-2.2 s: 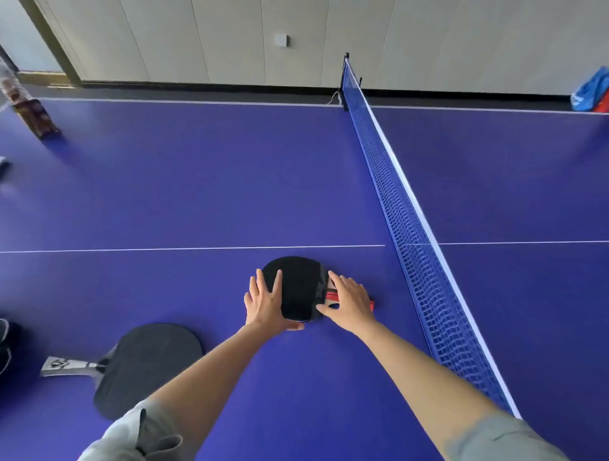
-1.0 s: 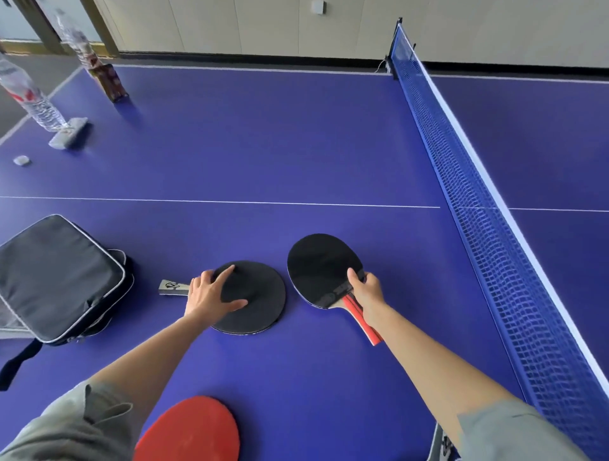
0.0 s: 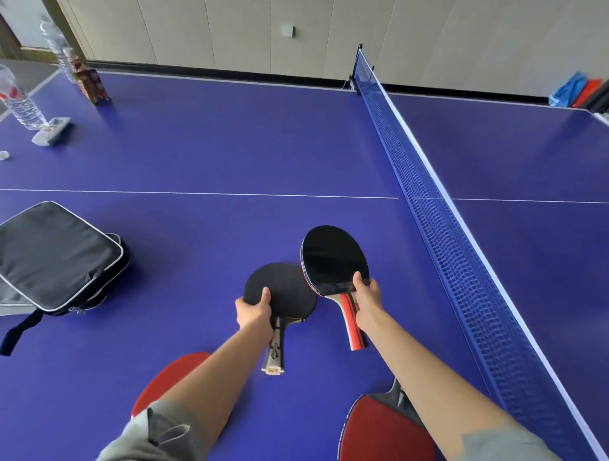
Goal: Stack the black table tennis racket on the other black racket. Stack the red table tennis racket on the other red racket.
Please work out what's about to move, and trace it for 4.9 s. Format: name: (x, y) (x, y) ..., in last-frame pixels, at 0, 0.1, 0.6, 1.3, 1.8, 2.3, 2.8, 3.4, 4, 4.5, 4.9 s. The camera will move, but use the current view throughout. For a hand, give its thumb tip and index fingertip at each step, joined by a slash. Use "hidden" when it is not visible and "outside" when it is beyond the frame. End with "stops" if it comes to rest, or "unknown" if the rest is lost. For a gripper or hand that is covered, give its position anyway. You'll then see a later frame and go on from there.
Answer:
black racket with red handle: (336, 268) (340, 273) (318, 290) (295, 291) stops
black racket with grey handle: (281, 298) (289, 299) (280, 300) (290, 319) stops
red racket with grey handle: (383, 430) (383, 430) (383, 430) (383, 430) (383, 430) (383, 430) (383, 430) outside outside (246, 433) (229, 435)
red racket with red-and-black handle: (171, 384) (171, 384) (171, 384) (171, 384) (171, 384) (171, 384) (171, 384) (171, 384) (171, 384) (186, 392) (189, 390)
left hand: (267, 287)/(255, 298) (275, 292)/(264, 304) (280, 304)/(260, 307) (266, 289)/(263, 288) (264, 297)/(262, 291) (259, 304)/(256, 287) (289, 326)/(290, 307) (391, 449)/(354, 391) (321, 415)/(305, 398) (192, 433)/(177, 377) outside/(170, 379)
right hand: (356, 273)/(359, 279) (359, 283)/(361, 287) (339, 295)/(346, 295) (316, 295)/(326, 293) (316, 298)/(327, 297) (313, 299)/(327, 280) (351, 337)/(345, 320) (397, 456)/(382, 391) (358, 454)/(356, 396) (262, 416)/(297, 368) (245, 422)/(284, 402)

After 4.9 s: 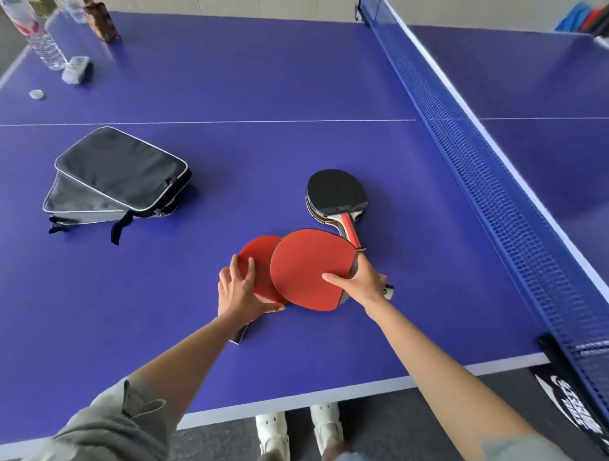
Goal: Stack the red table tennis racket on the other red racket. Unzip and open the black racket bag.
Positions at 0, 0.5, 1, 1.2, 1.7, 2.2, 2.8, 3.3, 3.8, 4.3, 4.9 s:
red racket with grey handle: (318, 271) (306, 221) (278, 197) (268, 198) (255, 204) stops
red racket with red-and-black handle: (259, 275) (254, 231) (243, 217) (242, 218) (254, 230) stops
black racket bag with white piping: (122, 169) (122, 169) (122, 169) (122, 169) (122, 169) (122, 169) (122, 169) (133, 172) (134, 180) (137, 252) (122, 292)
left hand: (285, 308)/(250, 257) (271, 241)/(243, 219) (272, 226)/(229, 205) (227, 205)/(236, 212) (242, 208)/(229, 205) (240, 214)/(223, 205) (173, 207)/(173, 192) (78, 162)/(69, 145) (89, 179)/(80, 158) (89, 264)/(69, 247) (177, 333)/(167, 289)
right hand: (323, 271)/(347, 262) (309, 221)/(323, 226) (285, 197)/(298, 208) (278, 200)/(286, 216) (257, 213)/(278, 217) (265, 213)/(287, 195) (222, 210)/(220, 187) (153, 188)/(188, 177) (158, 193)/(180, 181) (183, 251)/(197, 234) (179, 315)/(185, 280)

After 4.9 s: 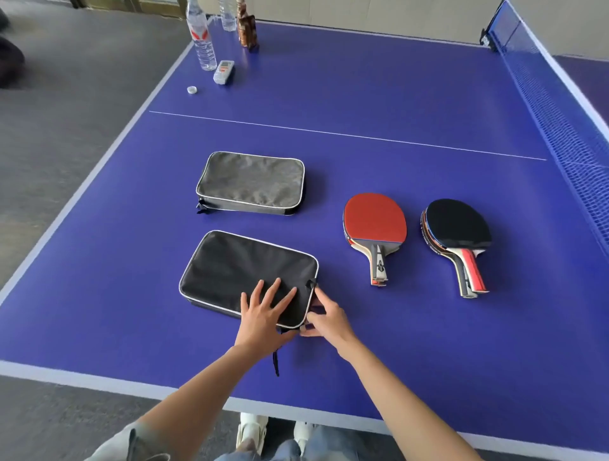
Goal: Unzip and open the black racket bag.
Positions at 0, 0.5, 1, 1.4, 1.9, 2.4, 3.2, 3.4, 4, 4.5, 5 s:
black racket bag with white piping: (249, 278) (249, 277) (248, 277) (249, 279) (237, 286) (233, 286) (232, 280) (239, 287) (241, 291) (237, 306) (234, 307)
left hand: (297, 330)/(294, 286) (301, 324)/(291, 284) (299, 323)/(292, 285) (289, 328)/(291, 293) (287, 335)/(288, 292) (272, 353)/(278, 317) (256, 310)/(246, 278) (256, 312)/(253, 284) (252, 304)/(253, 280) (285, 301)/(286, 275) (294, 308)/(286, 275)
right hand: (304, 314)/(309, 282) (308, 325)/(308, 316) (310, 316)/(310, 317) (328, 277)/(320, 270) (306, 315)/(305, 309) (300, 310)/(305, 311) (269, 320)/(273, 326) (271, 332)/(279, 336) (308, 273)/(314, 280) (319, 303)/(327, 305) (295, 252)/(302, 253)

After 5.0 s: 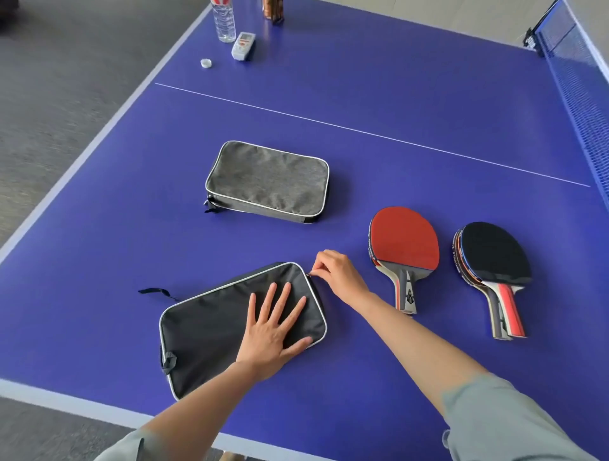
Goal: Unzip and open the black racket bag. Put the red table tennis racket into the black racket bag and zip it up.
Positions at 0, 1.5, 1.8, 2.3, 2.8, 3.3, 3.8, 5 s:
black racket bag with white piping: (241, 329) (234, 308) (241, 284) (258, 267) (272, 291) (265, 312) stops
left hand: (309, 337)/(302, 295) (261, 216)/(245, 221) (293, 215)/(286, 211) (295, 305)/(277, 269) (278, 345)/(276, 304) (263, 366)/(270, 330) (276, 342)/(275, 300) (298, 328)/(296, 291)
right hand: (314, 270)/(321, 272) (333, 311)/(328, 286) (309, 303)/(331, 273) (327, 275)/(328, 293) (339, 320)/(337, 322) (331, 332)/(331, 298) (312, 361)/(325, 328) (396, 281)/(416, 287)

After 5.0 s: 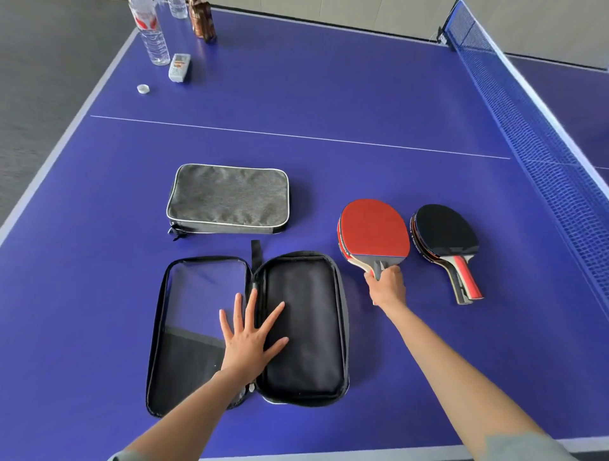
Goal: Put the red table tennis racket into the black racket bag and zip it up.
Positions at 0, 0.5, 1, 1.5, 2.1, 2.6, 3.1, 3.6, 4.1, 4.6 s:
red racket with grey handle: (375, 235) (313, 288) (302, 305) (301, 306) (337, 315) stops
red racket with red-and-black handle: (359, 259) (291, 313) (289, 336) (292, 332) (294, 334) hidden hidden hidden hidden hidden
black racket bag with white piping: (251, 330) (249, 333) (251, 333) (253, 332) (249, 337) (301, 326) (309, 327) (308, 327) (308, 327) (325, 327)
left hand: (287, 336)/(278, 301) (265, 323)/(257, 291) (267, 318)/(256, 292) (238, 321)/(235, 295) (153, 307)/(181, 301) (305, 308)/(321, 292) (327, 344)/(327, 308) (246, 377)/(251, 347) (268, 398)/(269, 375) (251, 321)/(254, 312)
right hand: (367, 272)/(386, 273) (306, 332)/(325, 335) (292, 350)/(317, 348) (280, 326)/(292, 293) (278, 325)/(288, 297) (331, 299)/(326, 314) (339, 317)/(346, 313) (313, 329)/(307, 301) (314, 327)/(307, 300) (315, 338)/(332, 309)

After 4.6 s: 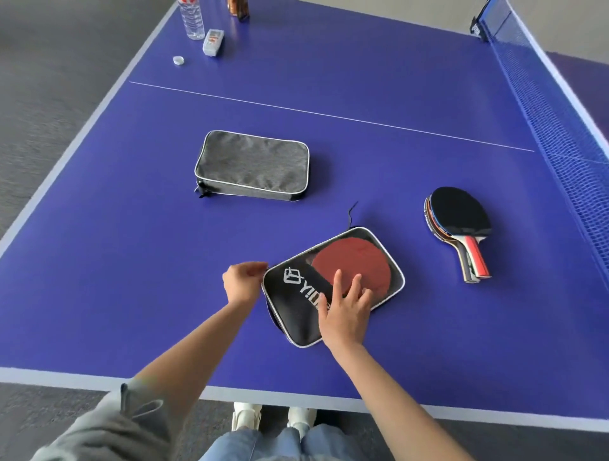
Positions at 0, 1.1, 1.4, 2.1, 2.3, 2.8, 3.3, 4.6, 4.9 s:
left hand: (265, 274)/(269, 267) (244, 308)/(249, 310) (251, 308)/(251, 309) (265, 275)/(261, 282) (264, 277)/(260, 283) (278, 279)/(268, 256) (304, 299)/(308, 270) (358, 294)/(367, 272) (360, 297)/(366, 273)
right hand: (323, 295)/(342, 271) (276, 281)/(274, 259) (266, 290)/(265, 269) (256, 306)/(261, 304) (258, 339)/(263, 331) (291, 339)/(287, 338) (316, 331)/(319, 328) (364, 318)/(362, 317) (379, 314)/(376, 314)

